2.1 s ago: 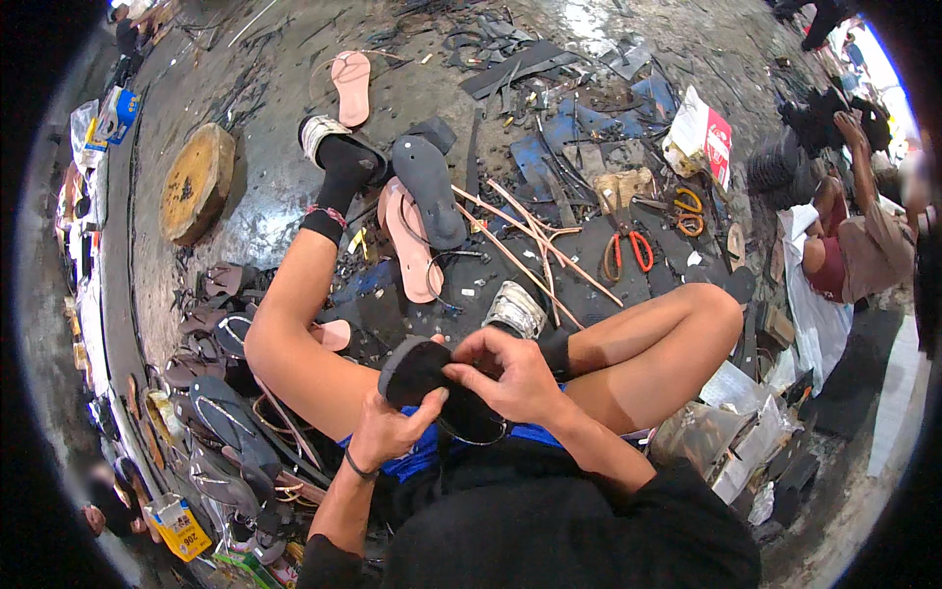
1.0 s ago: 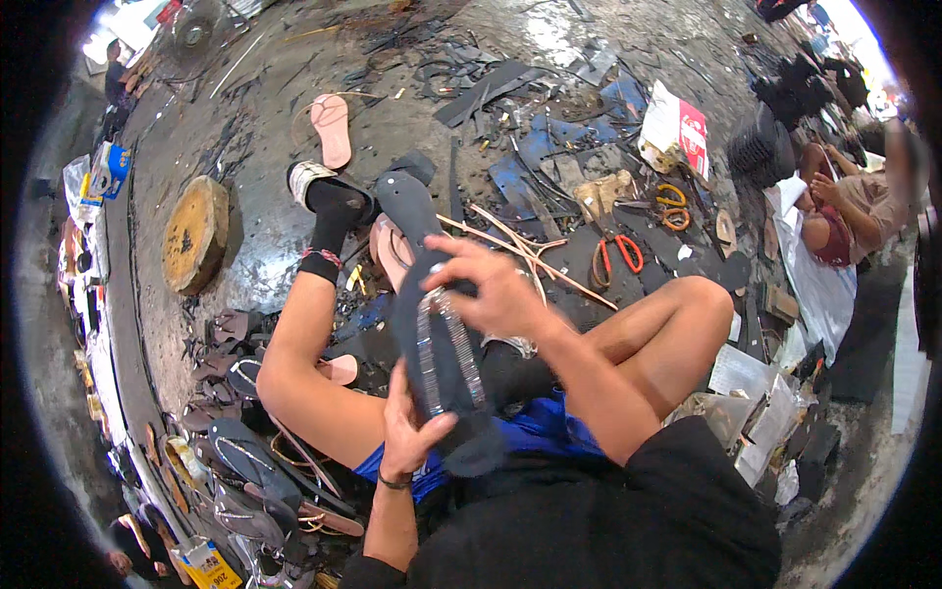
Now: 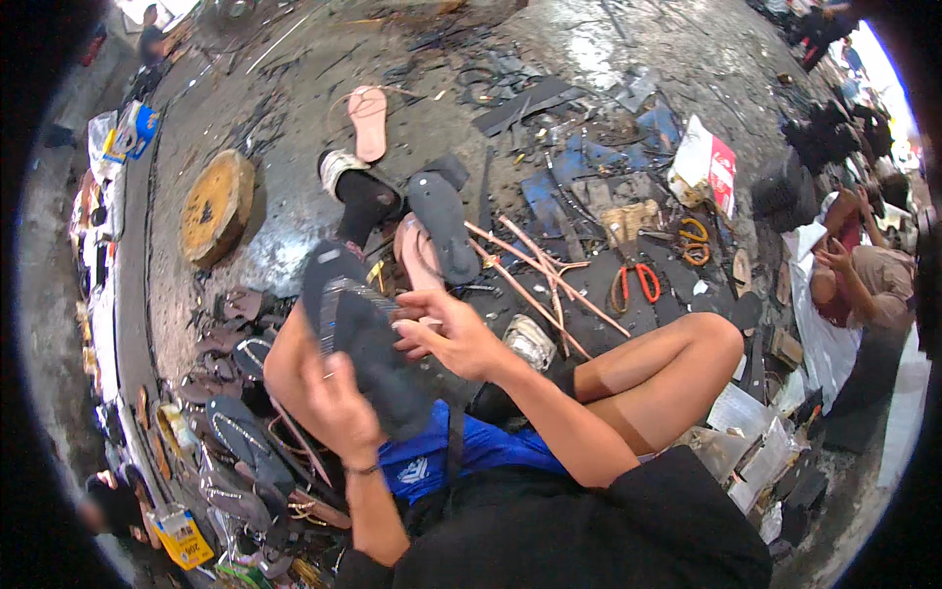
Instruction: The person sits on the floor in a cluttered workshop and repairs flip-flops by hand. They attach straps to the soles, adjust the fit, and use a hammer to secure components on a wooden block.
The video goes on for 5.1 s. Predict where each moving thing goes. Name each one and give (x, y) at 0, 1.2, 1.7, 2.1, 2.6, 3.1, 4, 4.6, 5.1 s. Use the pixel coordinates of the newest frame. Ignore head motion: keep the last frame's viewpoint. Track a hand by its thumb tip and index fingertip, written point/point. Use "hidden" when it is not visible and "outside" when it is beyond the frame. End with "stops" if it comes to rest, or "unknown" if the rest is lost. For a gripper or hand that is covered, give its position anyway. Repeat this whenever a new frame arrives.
black flip-flop with rhinestone strap: (364, 342) hidden (245, 438) stops
black flip-flop sole: (443, 225) (474, 224) (456, 246) (388, 399) (412, 417) (443, 406) (409, 400) (460, 358) (352, 316)
rhinestone strap: hidden (532, 168) (489, 259) (442, 368) (452, 395) (446, 417) (433, 456) (453, 304) (358, 249)
left hand: (330, 362)/(317, 352) (471, 224)/(432, 194) (448, 250)/(431, 226) (427, 391)/(410, 365) (435, 415)/(423, 394) (448, 424)/(443, 394) (431, 412)/(437, 396) (426, 402)/(431, 392) (423, 353)/(414, 331)
right hand: (422, 310)/(418, 290) (534, 201)/(533, 181) (493, 271)/(496, 257) (444, 380)/(446, 360) (457, 404)/(457, 385) (477, 421)/(468, 398) (463, 401)/(468, 394) (479, 304)/(484, 291) (469, 321)/(472, 305)

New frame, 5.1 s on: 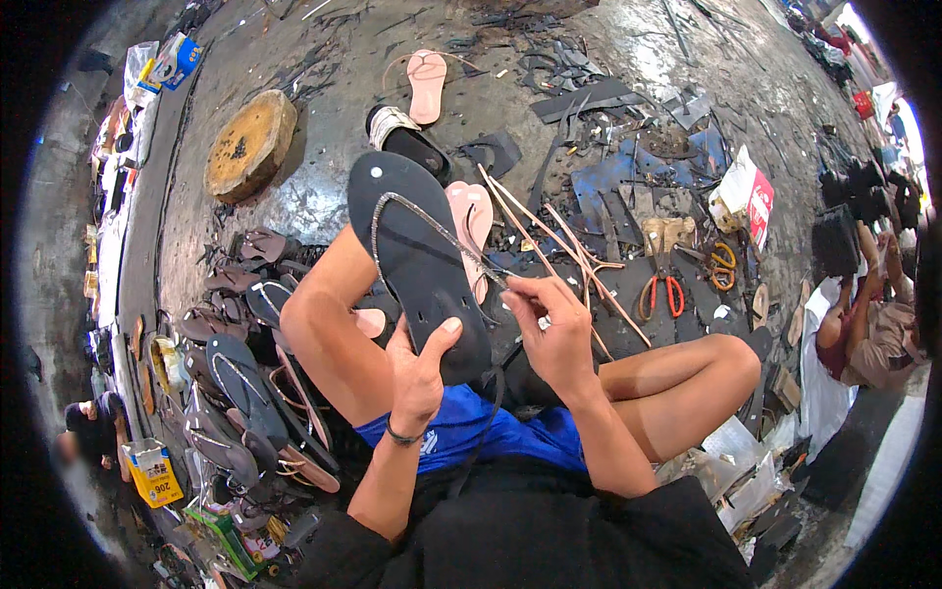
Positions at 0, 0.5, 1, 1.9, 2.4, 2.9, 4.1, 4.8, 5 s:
black flip-flop sole: (418, 265) (440, 255) (429, 256) (459, 291) (467, 318) (439, 391) (469, 399) (491, 343) (400, 348)
rhinestone strap: (405, 206) (447, 198) (449, 223) (451, 222) (527, 305) (479, 426) (495, 448) (499, 273) (397, 288)
left hand: (456, 323)/(448, 299) (477, 337)/(461, 303) (470, 347)/(455, 314) (464, 359)/(465, 329) (413, 373)/(404, 344) (417, 365)/(406, 341) (476, 417)/(467, 371) (467, 406)/(456, 393) (384, 381)/(366, 327)
right hand: (508, 298)/(512, 282) (503, 311)/(507, 298) (485, 328)/(493, 316) (489, 337)/(477, 331) (568, 261)/(549, 256) (486, 358)/(484, 341) (487, 394)/(494, 384) (488, 276)/(499, 256) (415, 282)/(420, 265)

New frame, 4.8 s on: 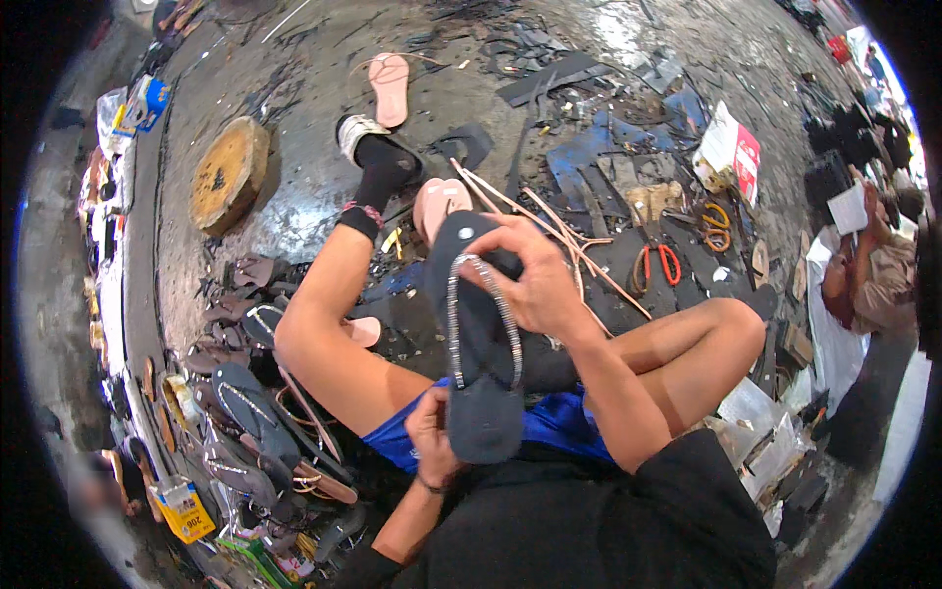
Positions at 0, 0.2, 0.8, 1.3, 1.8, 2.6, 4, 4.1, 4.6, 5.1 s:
black flip-flop sole: (478, 339) (389, 356) (254, 414) stops
rhinestone strap: (474, 268) (378, 296) hidden hidden hidden hidden hidden hidden hidden hidden
long pink strap: (567, 244) (567, 244) (475, 247) (470, 228) (520, 264) (454, 291) (487, 279) (484, 280) (500, 249) (523, 265)
red-handled scissors: (652, 253) (652, 253) (652, 253) (652, 253) (652, 253) (652, 253) (630, 259) (621, 255) (536, 295) (548, 287)
left hand: (464, 404)/(452, 392) (377, 390)/(354, 339) (429, 292)/(421, 269) (253, 269)/(249, 257) (318, 277)/(319, 263) (358, 266)/(358, 252) (483, 255)/(491, 253) (482, 256)/(491, 254) (494, 274)/(499, 266) (498, 296)/(501, 287)
right hand: (463, 272)/(472, 250) (394, 289)/(398, 270) (483, 263)/(483, 254) (616, 293)/(617, 276) (711, 246)/(699, 221) (542, 348)/(528, 359) (622, 272)/(638, 275) (610, 254)/(621, 269) (551, 264)/(520, 325) (553, 266)/(513, 328)

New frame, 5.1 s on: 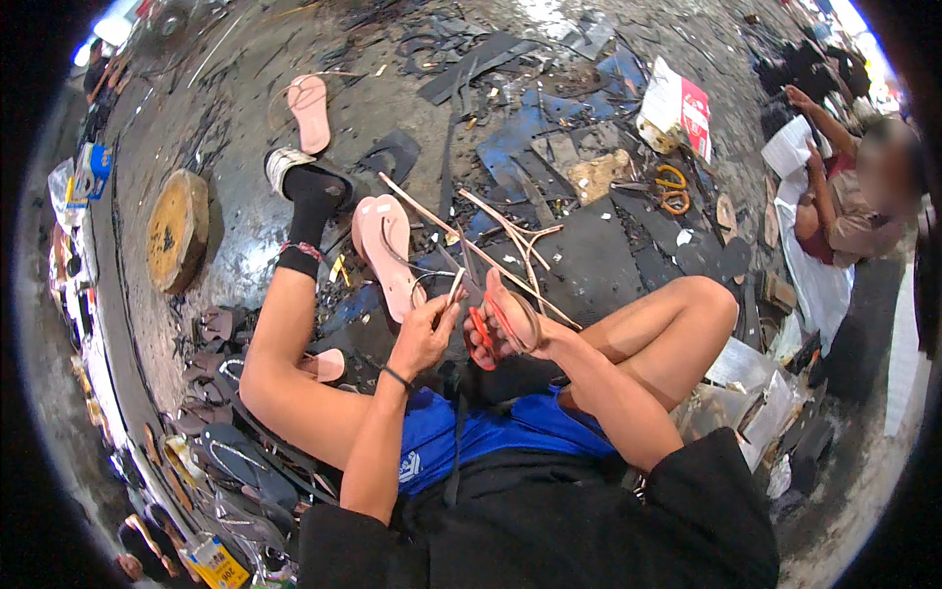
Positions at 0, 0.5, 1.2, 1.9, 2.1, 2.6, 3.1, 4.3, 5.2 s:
long pink strap: (452, 289) (420, 305) (339, 277) (418, 285) (421, 278) (393, 262) (409, 286) (366, 290) (344, 291)
long pink strap: (483, 255) (483, 255) (386, 255) (410, 236) (420, 226) (388, 207) (415, 238) (465, 345) (431, 273)
red-handled scissors: (487, 302) (576, 222) (574, 237) (574, 237) (584, 238) (524, 300) (507, 283) (622, 245) (622, 245)
left hand: (451, 306)/(454, 296) (440, 272)/(437, 270) (308, 227)/(312, 215) (423, 234)/(424, 224) (422, 217)/(424, 214) (384, 207)/(381, 197) (421, 237)/(415, 223) (352, 235)/(349, 221) (337, 242)/(335, 226)
right hand: (497, 270)/(470, 338) (564, 234)/(591, 231) (520, 294)/(519, 291) (554, 232)/(552, 241) (582, 247)/(602, 243) (516, 273)/(509, 301) (492, 265)/(506, 298) (587, 229)/(564, 216) (526, 309)/(508, 322)

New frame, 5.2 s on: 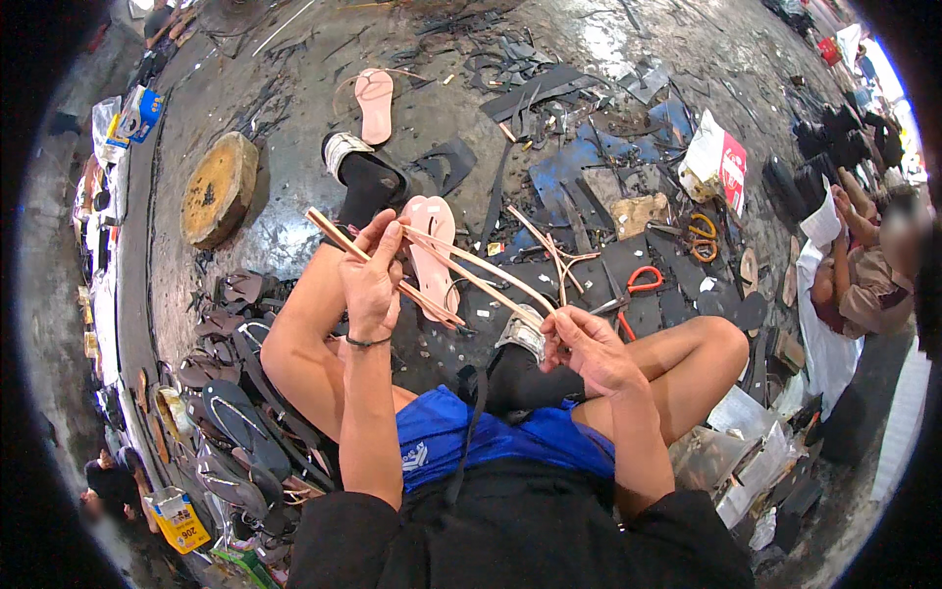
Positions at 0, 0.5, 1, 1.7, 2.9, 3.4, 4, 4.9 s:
long pink strap: (390, 274) (373, 229) (439, 258) (445, 274) (489, 273) (463, 255) (452, 302) (493, 244)
long pink strap: (478, 272) (499, 247) (468, 231) (467, 262) (526, 270) (465, 278) (479, 305) (496, 251)
red-handled scissors: (626, 299) (625, 302) (624, 304) (528, 298) (613, 259) stops
left hand: (394, 227)/(394, 212) (424, 229)/(412, 205) (470, 213)/(476, 214) (477, 246)/(481, 247) (479, 248)/(469, 237) (449, 201)/(444, 192) (427, 233)/(425, 220) (454, 239)/(430, 229)
right hand: (559, 321)/(540, 331) (584, 278)/(585, 259) (624, 336)/(641, 285) (559, 267)/(514, 326) (530, 247)/(543, 248) (476, 237)/(483, 237) (450, 254)/(442, 247) (501, 248)/(498, 239)

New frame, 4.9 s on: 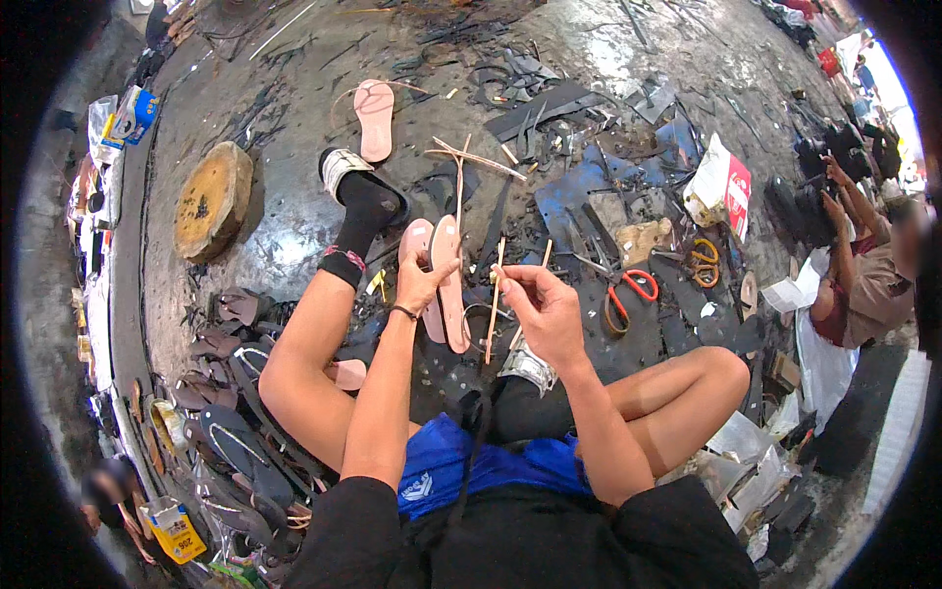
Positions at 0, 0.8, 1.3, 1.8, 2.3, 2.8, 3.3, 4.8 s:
long pink strap: (497, 280) (529, 404) (550, 404) (551, 394) (511, 381) (463, 321) (489, 317) (464, 472)
long pink strap: (500, 287) (551, 405) (557, 406) (559, 404) (596, 404) (487, 236) (542, 278) (479, 418)
pink flip-flop sole: (449, 283) (434, 433) (441, 431) (454, 431) (459, 396) (415, 353) (422, 332) (448, 439)
left hand: (454, 265)/(428, 253) (443, 429)/(429, 406) (440, 426)/(437, 404) (466, 436)/(463, 408) (471, 409)/(454, 396) (442, 386)/(430, 357) (457, 390)/(437, 361) (452, 435)/(438, 394)
right hand: (506, 285)/(502, 274) (461, 409)/(463, 399) (459, 409)/(464, 397) (485, 421)/(480, 408) (506, 387)/(505, 375) (513, 362)/(511, 354) (485, 377)/(493, 369) (482, 423)/(480, 407)

